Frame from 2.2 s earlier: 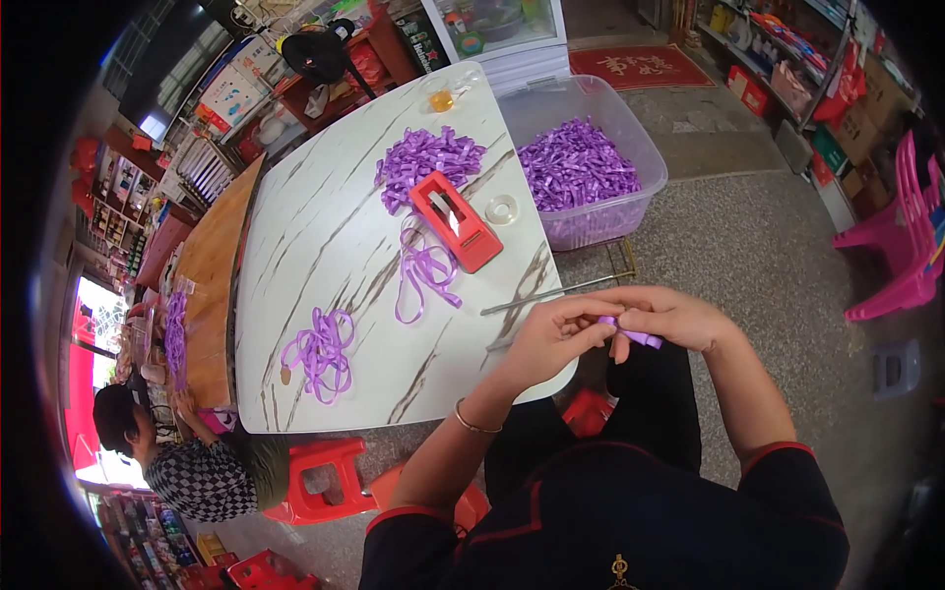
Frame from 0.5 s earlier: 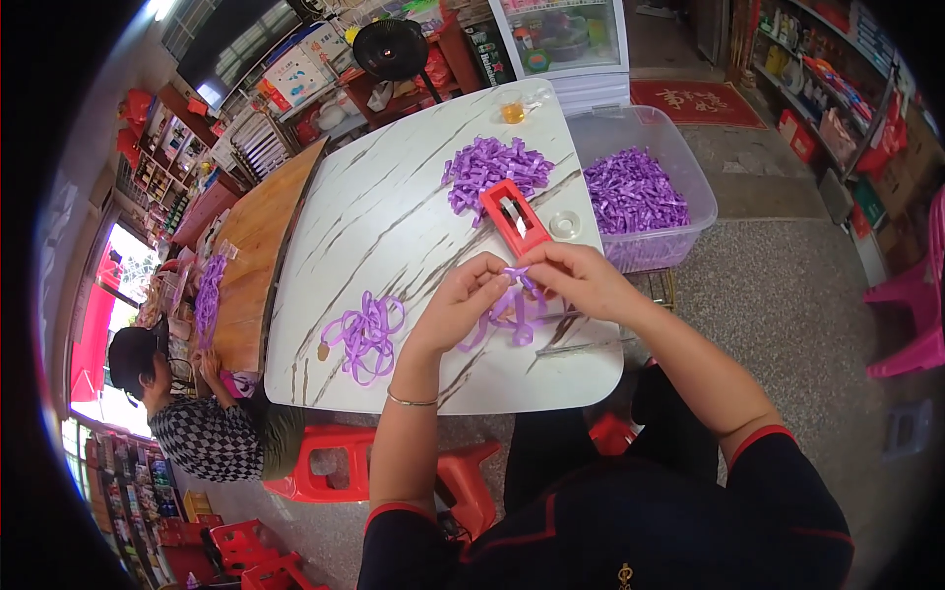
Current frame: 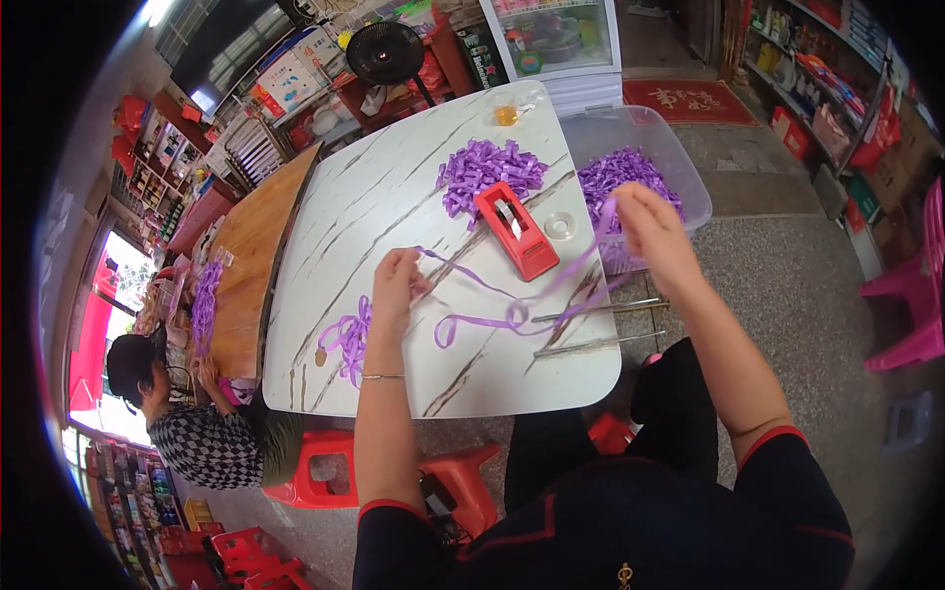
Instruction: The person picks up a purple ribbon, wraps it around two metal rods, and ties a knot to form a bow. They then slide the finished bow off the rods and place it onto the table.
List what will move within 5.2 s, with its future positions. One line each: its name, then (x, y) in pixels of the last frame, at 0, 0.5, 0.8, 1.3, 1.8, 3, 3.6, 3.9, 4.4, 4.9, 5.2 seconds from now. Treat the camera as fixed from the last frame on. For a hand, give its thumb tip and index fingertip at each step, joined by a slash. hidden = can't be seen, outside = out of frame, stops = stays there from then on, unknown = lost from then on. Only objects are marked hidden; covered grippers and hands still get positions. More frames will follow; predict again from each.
purple ribbon: (585, 258) (659, 230) (731, 254) (683, 353) (693, 337) (705, 360) (681, 351) (691, 345) (673, 346) (648, 371) (658, 356)
purple ribbon: (475, 285) (420, 297) stops
left hand: (415, 252)/(421, 259) (628, 322)/(625, 273) (657, 348)/(661, 358) (678, 302)/(688, 330) (657, 277)/(678, 301) (661, 341)/(678, 335) (657, 358)/(659, 349) (672, 353)/(679, 354) (680, 337)/(684, 343) (644, 293)/(656, 303) (602, 298)/(613, 308)
right hand: (621, 196)/(611, 207) (690, 180)/(672, 198) (793, 189)/(770, 198) (729, 327)/(713, 314) (746, 350)/(735, 347) (716, 361)/(716, 348) (707, 346)/(707, 335) (698, 347)/(692, 322) (690, 358)/(687, 337) (663, 436)/(662, 429) (687, 429)/(687, 420)

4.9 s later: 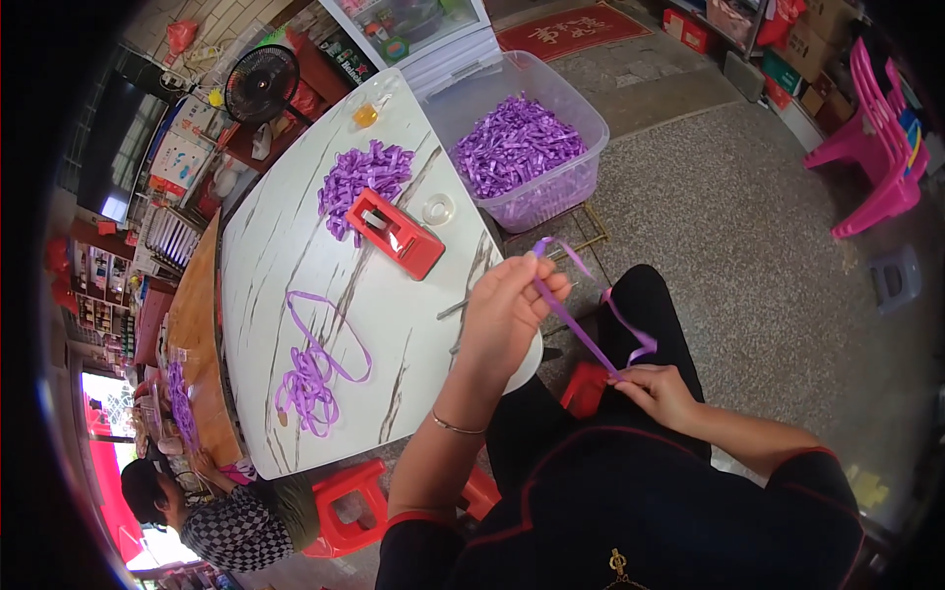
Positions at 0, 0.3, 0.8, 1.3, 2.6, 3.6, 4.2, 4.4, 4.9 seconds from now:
purple ribbon: (579, 327) (588, 306) (561, 336) (582, 301) (575, 351) (582, 355) (567, 374) (577, 373) (591, 368)
left hand: (524, 258)/(542, 263) (482, 278)/(498, 285) (466, 244)/(484, 240) (472, 299)/(477, 317) (498, 342)/(497, 371) (565, 364)/(563, 367) (555, 372)/(554, 385) (560, 378)/(558, 383) (570, 371)/(570, 370)
right hand: (620, 388)/(617, 380) (647, 370)/(645, 361) (642, 440)/(624, 435) (676, 329)/(678, 318) (573, 342)/(586, 281) (582, 338)/(588, 360) (583, 373)/(584, 360) (582, 357)/(585, 383) (599, 352)/(603, 372)

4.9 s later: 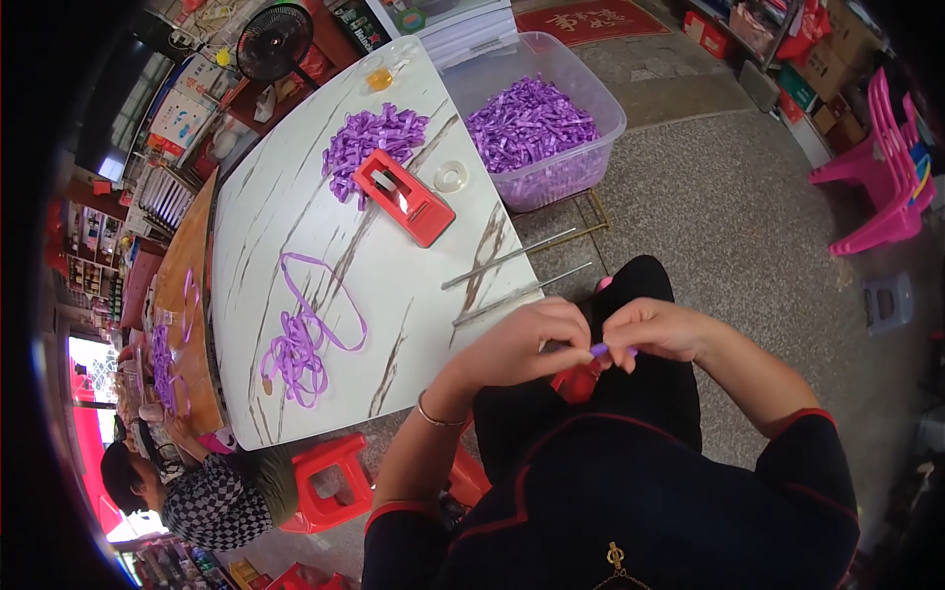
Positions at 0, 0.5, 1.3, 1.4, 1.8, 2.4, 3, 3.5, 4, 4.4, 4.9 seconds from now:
purple ribbon: (601, 351) (583, 233) (554, 272) (550, 267) (577, 307) (591, 345) (599, 354) (526, 178) (557, 257) (571, 305) (543, 238)
left hand: (580, 352)/(580, 351) (523, 236)/(521, 234) (547, 238)/(535, 237) (544, 239)/(534, 237) (540, 235)/(529, 232) (539, 227)/(532, 230) (540, 228)/(531, 231) (538, 241)/(534, 244) (539, 238)/(534, 236) (541, 245)/(535, 242) (522, 223)/(517, 231)
right hand: (610, 335)/(612, 355) (594, 236)/(587, 249) (557, 263)/(550, 265) (556, 268)/(548, 272) (609, 386)/(609, 383) (634, 457)/(634, 451) (650, 476)/(637, 465) (503, 86)/(478, 99) (540, 220)/(539, 232) (609, 376)/(596, 373) (540, 200)/(528, 207)

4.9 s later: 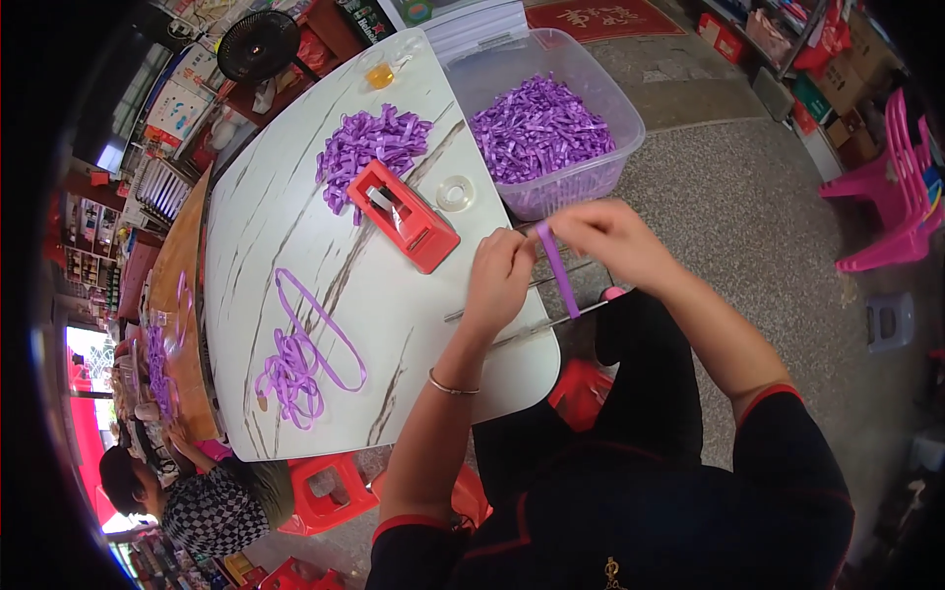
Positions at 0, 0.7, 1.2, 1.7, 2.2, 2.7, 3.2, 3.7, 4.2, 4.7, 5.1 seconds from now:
purple ribbon: (558, 271) (567, 295) (567, 292) (568, 293) (568, 301) (571, 298) (571, 305) (571, 312) (575, 310) (576, 312) (573, 299)
left hand: (534, 250)/(528, 257) (556, 272)/(548, 268) (550, 280)/(547, 271) (565, 344)/(583, 329) (559, 352)/(579, 318) (563, 358)/(588, 315) stops
right hand: (559, 235)/(544, 239) (576, 316)/(574, 320) (573, 319)/(573, 320) (573, 319)/(578, 326) (499, 222)/(497, 226) (385, 209)/(394, 219) (435, 250)/(447, 260) (477, 253)/(487, 255) (572, 296)/(582, 293) (570, 297)/(579, 281) (575, 297)/(600, 263)

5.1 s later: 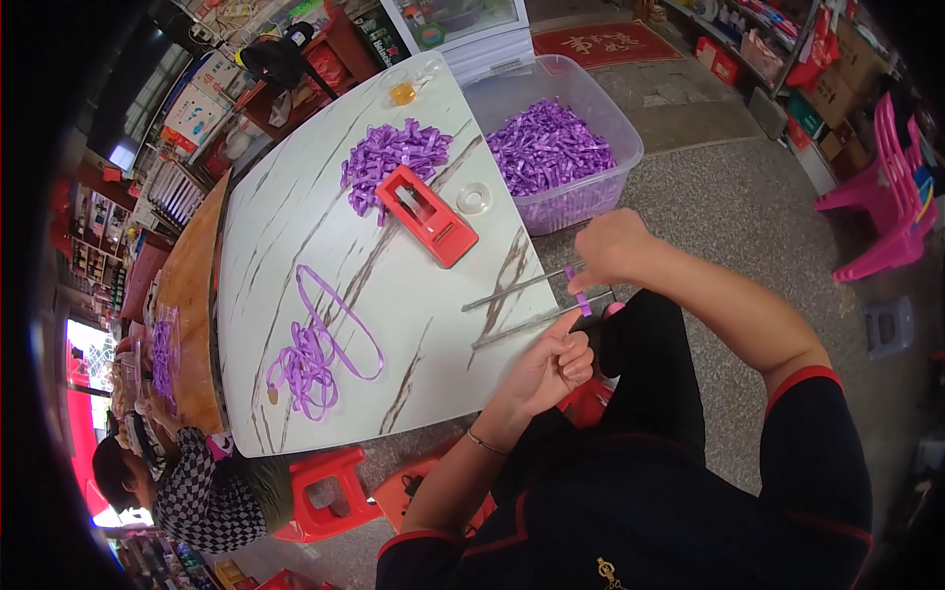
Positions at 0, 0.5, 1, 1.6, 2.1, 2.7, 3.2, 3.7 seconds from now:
right hand: (581, 292)/(602, 262) (571, 288)/(557, 292) (566, 291)/(554, 296) (586, 263)/(579, 290) (583, 283)/(574, 295) (550, 298)/(544, 305) (576, 272)/(576, 293) (563, 291)/(588, 284)

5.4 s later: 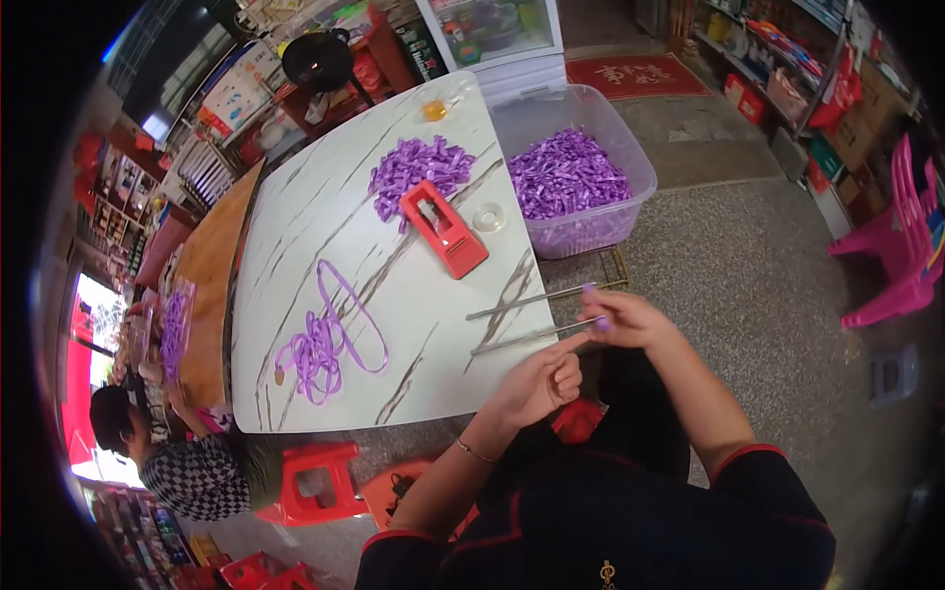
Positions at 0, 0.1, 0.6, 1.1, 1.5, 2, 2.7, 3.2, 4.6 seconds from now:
purple ribbon: (596, 305) (631, 304) (535, 304) hidden hidden hidden hidden hidden hidden
purple ribbon: (353, 314) (353, 314) (353, 314) (353, 314) (382, 307) (492, 350) (618, 370) (611, 309) (626, 343)
left hand: (555, 347)/(583, 331) (574, 353)/(593, 334) (518, 298)/(525, 286) (325, 255)/(311, 250) (370, 270)/(370, 272) (466, 347)/(463, 344) (587, 382)/(606, 388) (611, 324)/(616, 324) (539, 341)/(538, 357)
right hand: (584, 294)/(577, 307) (628, 284)/(610, 294) (547, 307)/(530, 295) (535, 334)/(516, 330) (528, 353)/(511, 336) (518, 366)/(499, 345) (645, 362)/(642, 352) (615, 343)/(603, 321) (694, 363)/(698, 335)

